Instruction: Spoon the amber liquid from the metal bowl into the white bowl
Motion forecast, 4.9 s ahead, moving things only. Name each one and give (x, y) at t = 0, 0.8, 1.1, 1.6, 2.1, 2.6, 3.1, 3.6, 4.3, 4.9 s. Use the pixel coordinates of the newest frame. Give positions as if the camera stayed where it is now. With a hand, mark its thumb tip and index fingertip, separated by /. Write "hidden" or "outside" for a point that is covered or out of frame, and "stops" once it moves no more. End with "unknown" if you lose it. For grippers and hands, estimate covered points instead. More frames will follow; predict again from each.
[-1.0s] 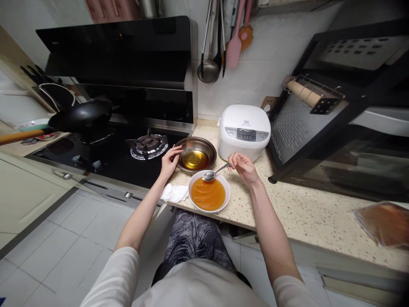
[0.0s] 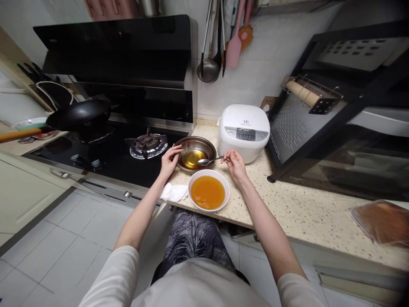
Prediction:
metal spoon: (212, 159) (207, 165) (207, 164) (209, 162) (214, 164) (216, 170) (216, 168) (212, 158) (207, 162) (205, 164)
right hand: (231, 151)/(228, 158) (219, 157)/(217, 162) (221, 156)/(219, 162) (230, 152)/(229, 158) (236, 152)/(237, 159) (239, 156)/(237, 164) (240, 154)/(237, 161) (231, 152)/(228, 158) (223, 155)/(220, 160) (219, 156)/(217, 162)

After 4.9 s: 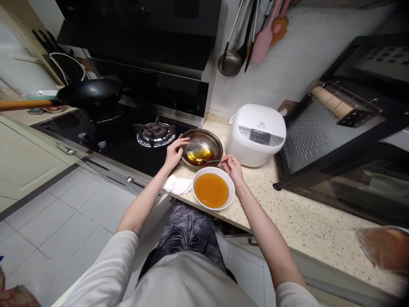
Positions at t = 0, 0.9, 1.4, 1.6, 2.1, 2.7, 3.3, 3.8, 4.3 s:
metal spoon: (213, 161) (216, 158) (221, 160) (222, 162) (225, 169) (225, 163) (218, 159) (213, 161) (213, 160)
right hand: (229, 155)/(225, 161) (236, 154)/(233, 160) (247, 152)/(245, 159) (248, 153)/(247, 160) (251, 158)/(247, 167) (255, 153)/(250, 161) (234, 155)/(229, 160) (227, 156)/(224, 162) (232, 154)/(229, 161)

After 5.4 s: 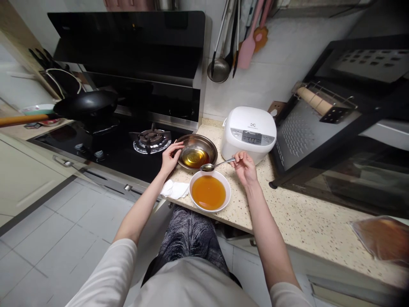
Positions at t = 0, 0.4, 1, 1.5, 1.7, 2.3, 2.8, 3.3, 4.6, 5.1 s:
metal spoon: (218, 164) (217, 170) (219, 169) (216, 158) (214, 160) (211, 164) (210, 164) (212, 162) (219, 170) (221, 170)
right hand: (243, 151)/(242, 160) (240, 156)/(239, 165) (244, 155)/(241, 163) (236, 153)/(234, 159) (230, 155)/(227, 161) (224, 157)/(221, 163) (225, 157)/(224, 163) (233, 153)/(231, 160) (243, 157)/(240, 165) (244, 159)/(240, 167)

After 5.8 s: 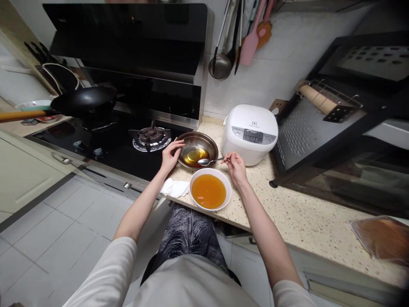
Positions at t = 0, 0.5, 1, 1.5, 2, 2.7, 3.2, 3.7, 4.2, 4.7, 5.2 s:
metal spoon: (213, 160) (210, 162) (209, 164) (208, 163) (208, 164) (207, 159) (215, 156) (221, 163) (221, 167) (222, 166) (213, 158)
right hand: (232, 153)/(228, 159) (225, 155)/(220, 159) (218, 159)/(218, 160) (219, 157)/(218, 162) (222, 157)/(220, 164) (228, 155)/(225, 163) (242, 153)/(238, 161) (252, 153)/(248, 163) (244, 160)/(241, 166) (243, 153)/(240, 158) (232, 153)/(227, 157)

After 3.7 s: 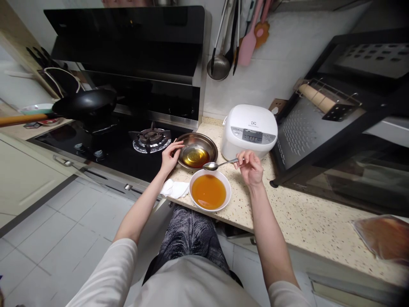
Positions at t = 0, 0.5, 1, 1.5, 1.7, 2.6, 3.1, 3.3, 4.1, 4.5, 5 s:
metal spoon: (221, 164) (221, 168) (222, 167) (213, 158) (212, 160) (208, 161) (209, 161) (211, 160) (221, 166) (222, 166) (211, 154)
right hand: (251, 153)/(248, 163) (243, 160)/(241, 167) (242, 153)/(239, 158) (232, 154)/(227, 157) (227, 155)/(222, 159) (225, 155)/(222, 160) (228, 155)/(225, 161) (232, 154)/(228, 160) (243, 157)/(238, 165) (245, 158)/(239, 164) (230, 142)/(225, 149)

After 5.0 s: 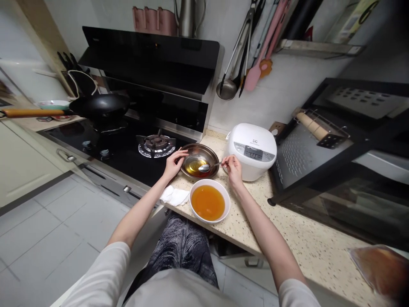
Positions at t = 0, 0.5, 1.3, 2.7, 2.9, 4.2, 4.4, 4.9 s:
metal spoon: (213, 165) (211, 169) (210, 172) (218, 177) (218, 179) (212, 171) stops
right hand: (232, 157)/(227, 163) (228, 161)/(223, 167) (225, 166)/(223, 172) (242, 170)/(239, 177) (242, 172)/(238, 179) (223, 171)/(219, 177) stops

